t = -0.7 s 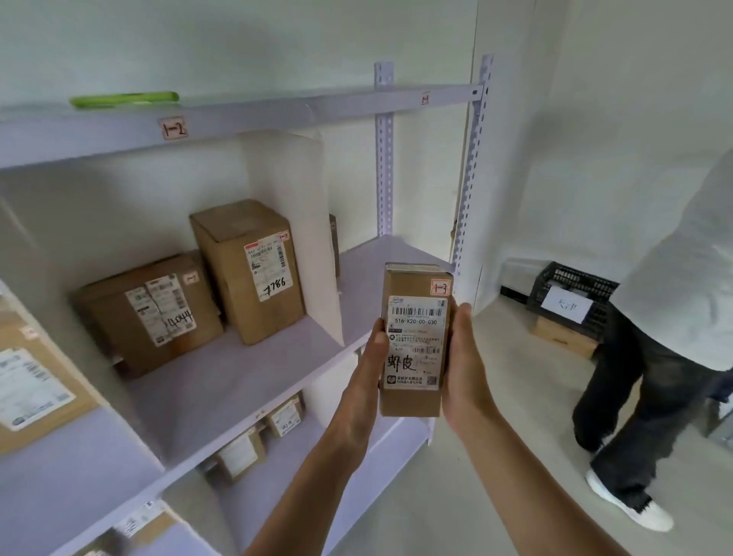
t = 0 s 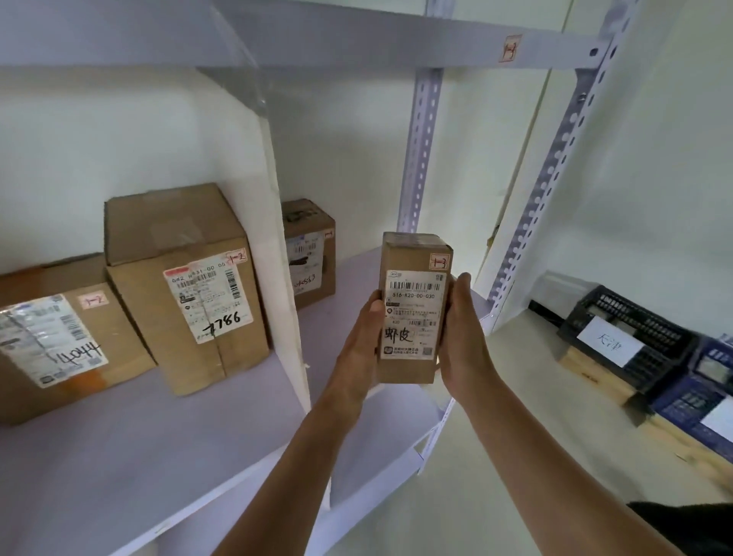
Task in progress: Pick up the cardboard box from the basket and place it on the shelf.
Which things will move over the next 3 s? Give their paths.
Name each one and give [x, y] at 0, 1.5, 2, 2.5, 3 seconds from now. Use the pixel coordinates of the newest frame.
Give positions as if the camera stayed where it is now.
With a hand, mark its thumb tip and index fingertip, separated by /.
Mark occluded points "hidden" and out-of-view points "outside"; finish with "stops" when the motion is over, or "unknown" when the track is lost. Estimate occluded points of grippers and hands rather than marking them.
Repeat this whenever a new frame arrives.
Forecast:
narrow cardboard box with white label: [411, 307] [374, 231] [363, 224] stops
left hand: [376, 309]/[399, 297] [373, 239]/[362, 226] [360, 241]/[347, 224] [370, 205]/[379, 209] [369, 191]/[378, 213]
right hand: [461, 282]/[409, 284] [382, 223]/[369, 218] [368, 231]/[362, 214] [375, 197]/[356, 212] [367, 191]/[351, 212]

